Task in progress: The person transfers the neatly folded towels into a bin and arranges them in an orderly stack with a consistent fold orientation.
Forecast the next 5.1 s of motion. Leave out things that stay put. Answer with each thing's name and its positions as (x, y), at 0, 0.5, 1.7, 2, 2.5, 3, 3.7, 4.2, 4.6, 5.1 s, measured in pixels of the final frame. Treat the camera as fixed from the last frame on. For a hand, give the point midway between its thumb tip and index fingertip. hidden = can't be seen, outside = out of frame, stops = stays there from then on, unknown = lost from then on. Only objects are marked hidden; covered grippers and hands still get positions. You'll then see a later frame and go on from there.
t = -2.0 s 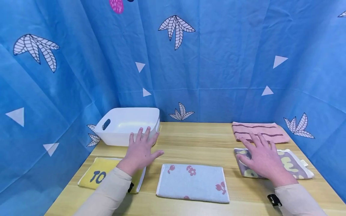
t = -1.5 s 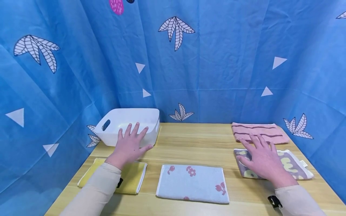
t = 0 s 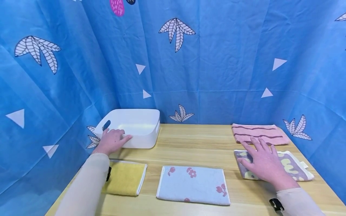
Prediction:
white plastic bin: (129, 127) (130, 128) (145, 130) (151, 131) (162, 132) (174, 133) (189, 133) (196, 131) stops
left hand: (124, 138) (127, 138) (144, 142) (150, 143) (163, 145) (175, 146) (190, 145) (199, 144) (200, 142) (190, 139)

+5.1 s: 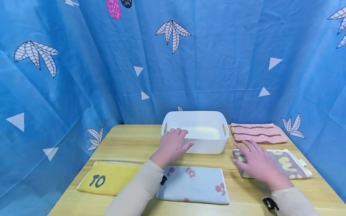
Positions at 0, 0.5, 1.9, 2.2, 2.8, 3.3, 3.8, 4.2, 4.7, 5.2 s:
light blue floral towel: (194, 185) (194, 185) (192, 184) (192, 184) (193, 184) (193, 183) (194, 182) (193, 181) (194, 176) (193, 172)
left hand: (188, 139) (169, 155) (161, 181) (161, 182) (162, 184) (161, 182) (160, 181) (160, 179) (161, 175) (161, 170)
right hand: (232, 151) (221, 158) (218, 184) (219, 185) (218, 186) (217, 184) (218, 182) (218, 179) (220, 175) (220, 170)

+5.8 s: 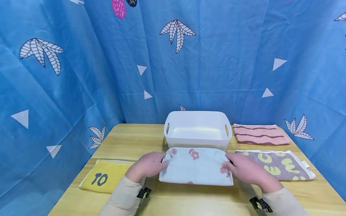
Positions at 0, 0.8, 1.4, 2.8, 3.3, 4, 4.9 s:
light blue floral towel: (196, 166) (195, 158) (195, 148) (196, 130) (196, 126) stops
left hand: (162, 164) (162, 155) (164, 146) (165, 127) (166, 123) (168, 121) (169, 122)
right hand: (222, 166) (222, 156) (223, 149) (221, 130) (220, 125) (218, 123) (218, 122)

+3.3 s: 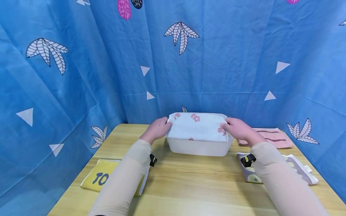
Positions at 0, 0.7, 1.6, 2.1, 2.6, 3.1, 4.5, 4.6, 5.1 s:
light blue floral towel: (198, 127) (199, 126) (199, 129) (197, 136) stops
left hand: (168, 124) (170, 122) (171, 123) (171, 125) (171, 125) (171, 126) (152, 145) (149, 149) (136, 165)
right hand: (222, 127) (220, 125) (220, 124) (222, 124) (224, 124) (228, 125) stops

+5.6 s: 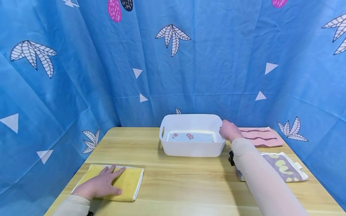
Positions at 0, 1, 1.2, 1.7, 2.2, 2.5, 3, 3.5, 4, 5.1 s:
yellow towel with TO lettering: (109, 182) (122, 181) (128, 180) (144, 180) (164, 180) (176, 180) (190, 180) stops
left hand: (121, 181) (136, 180) (142, 179) (158, 178) (178, 178) (189, 178) (202, 178) (196, 172) (166, 164) (159, 182)
right hand: (221, 126) (221, 126) (221, 126) (222, 126) (221, 127) (221, 127) (221, 127) (223, 126) (225, 149) (217, 179)

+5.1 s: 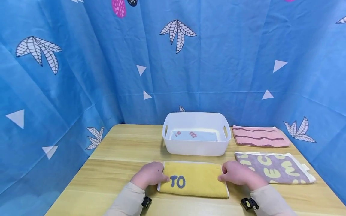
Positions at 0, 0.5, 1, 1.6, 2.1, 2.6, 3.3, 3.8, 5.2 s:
yellow towel with TO lettering: (194, 179) (194, 178) (195, 170) (196, 157) (195, 141) (196, 133) (196, 127) (196, 124) (197, 134)
left hand: (162, 180) (162, 179) (163, 169) (161, 153) (163, 139) (165, 131) (167, 123) (168, 121) (163, 123)
right hand: (221, 179) (220, 177) (222, 167) (226, 154) (224, 138) (221, 131) (221, 125) stops

